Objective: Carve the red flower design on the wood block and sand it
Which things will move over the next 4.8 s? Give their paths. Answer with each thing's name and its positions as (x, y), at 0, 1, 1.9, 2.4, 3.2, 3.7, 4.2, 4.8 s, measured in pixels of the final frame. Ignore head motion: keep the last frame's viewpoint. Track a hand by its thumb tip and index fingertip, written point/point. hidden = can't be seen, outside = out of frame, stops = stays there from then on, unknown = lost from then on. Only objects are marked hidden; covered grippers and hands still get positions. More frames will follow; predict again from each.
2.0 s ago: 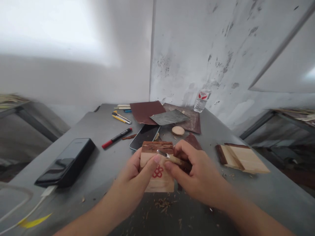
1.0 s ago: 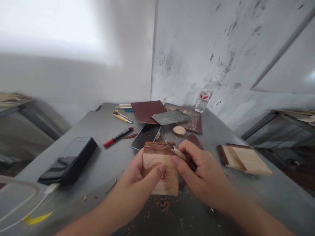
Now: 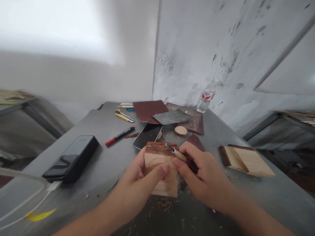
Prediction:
wood block with red flower design: (161, 170) (156, 160) (162, 166) (157, 168) (156, 166) (156, 168) (159, 174) (157, 164)
carving knife with wooden handle: (182, 157) hidden hidden hidden hidden (114, 222) stops
torn brown sandpaper with green backing: (195, 144) (195, 144) (194, 147) (176, 144) (178, 140) (180, 143) (178, 139) (181, 140)
left hand: (170, 161)/(167, 149) (159, 148)/(159, 144) (163, 150)/(165, 148) (161, 148)/(164, 152) (157, 146)/(164, 146) (156, 146)/(161, 148) (159, 147)/(164, 150) (153, 139)/(161, 140)
right hand: (175, 160)/(184, 167) (171, 164)/(163, 154) (197, 134)/(193, 133) (175, 172)/(162, 165) (184, 170)/(167, 166) (186, 168)/(166, 160) (187, 166)/(163, 161) (197, 157)/(175, 148)

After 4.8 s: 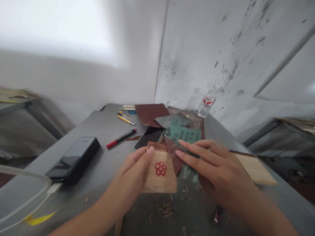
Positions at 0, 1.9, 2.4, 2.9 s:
wood block with red flower design: (160, 168) (168, 179) (170, 198) (169, 187)
torn brown sandpaper with green backing: (184, 146) (194, 203) (195, 210) (198, 211)
left hand: (157, 143)/(164, 145) (171, 165)/(174, 179) (175, 167)/(182, 181) (170, 160)/(179, 168)
right hand: (199, 163)/(178, 153) (178, 168)/(188, 184) (181, 171)/(192, 187) (183, 171)/(194, 186)

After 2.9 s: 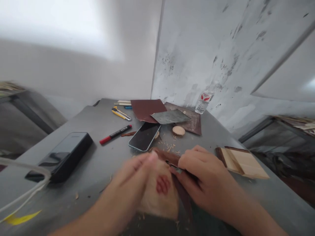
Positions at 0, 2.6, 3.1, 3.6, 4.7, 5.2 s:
wood block with red flower design: (161, 184) (145, 169) (145, 162) hidden (144, 159) (147, 162)
carving knife with wooden handle: hidden hidden hidden (174, 149) (181, 161) (166, 175)
torn brown sandpaper with green backing: (191, 208) (183, 160) stops
left hand: (163, 156)/(174, 164) (139, 138)/(147, 151) (134, 135)/(141, 135) unknown

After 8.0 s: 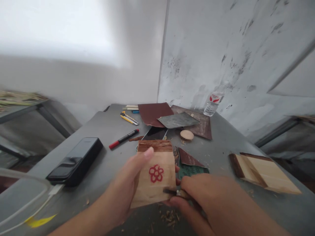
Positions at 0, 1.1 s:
wood block with red flower design: (156, 173) (162, 190)
carving knife with wooden handle: (184, 195) (194, 178)
left hand: (153, 150)/(165, 155) (163, 158)/(180, 162)
right hand: (174, 197)/(181, 202) (174, 184)/(189, 193)

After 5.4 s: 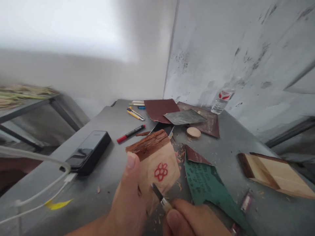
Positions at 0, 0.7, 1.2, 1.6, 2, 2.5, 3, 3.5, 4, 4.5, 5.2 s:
wood block with red flower design: hidden hidden (157, 159) (166, 169) (175, 178) (171, 183) (165, 179) (169, 186) (169, 189) (168, 185) (169, 192)
torn brown sandpaper with green backing: (209, 185) (209, 185) (209, 185) (201, 174) (208, 147) (184, 168) (182, 175) (181, 184) (186, 211) (185, 229) (185, 206)

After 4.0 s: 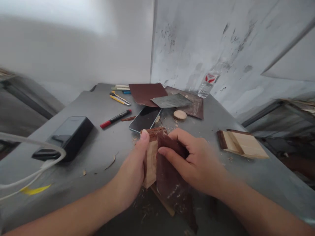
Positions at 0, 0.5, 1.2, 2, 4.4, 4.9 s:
wood block with red flower design: (152, 157) (150, 154) (151, 159) (153, 151) (152, 151) (157, 148)
torn brown sandpaper with green backing: (172, 178) (172, 190) (172, 174) (170, 186) (172, 170) (171, 180)
left hand: (150, 130)/(172, 131) (149, 131)/(177, 133) (148, 131)/(174, 134) (150, 130)/(176, 133) (154, 131)/(176, 138) (149, 131)/(170, 136)
right hand: (162, 146)/(167, 149) (157, 160)/(162, 160) (162, 154)/(167, 158) (159, 161)/(162, 164) (160, 159)/(161, 164) (159, 161)/(158, 166)

